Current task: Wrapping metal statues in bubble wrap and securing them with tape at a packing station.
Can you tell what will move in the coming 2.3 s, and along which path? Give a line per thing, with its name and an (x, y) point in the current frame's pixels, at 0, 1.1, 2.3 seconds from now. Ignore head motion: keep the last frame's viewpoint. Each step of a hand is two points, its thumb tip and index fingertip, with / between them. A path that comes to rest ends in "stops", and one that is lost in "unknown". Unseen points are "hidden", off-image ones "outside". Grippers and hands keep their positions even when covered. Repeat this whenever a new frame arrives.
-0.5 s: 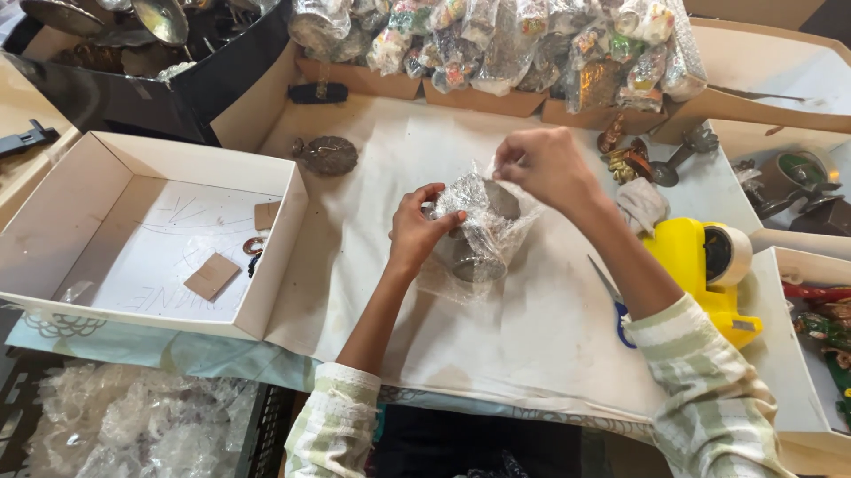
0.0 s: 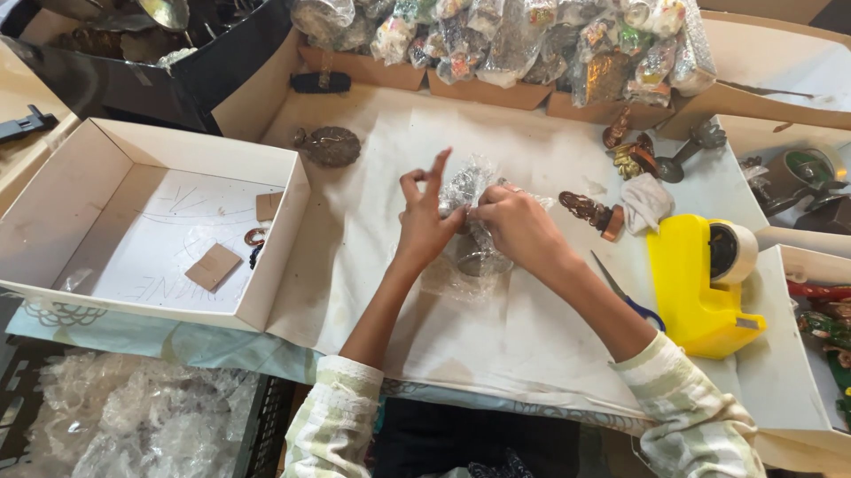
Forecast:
clear bubble wrap sheet: (472, 223) (490, 222) (488, 218)
dark metal statue with round base: (473, 236) (485, 229) (489, 228)
left hand: (465, 211)/(444, 155) (469, 211)/(477, 206) (488, 217)/(471, 213)
right hand: (491, 222)/(471, 218) (492, 353)/(463, 308) (488, 201)/(489, 189)

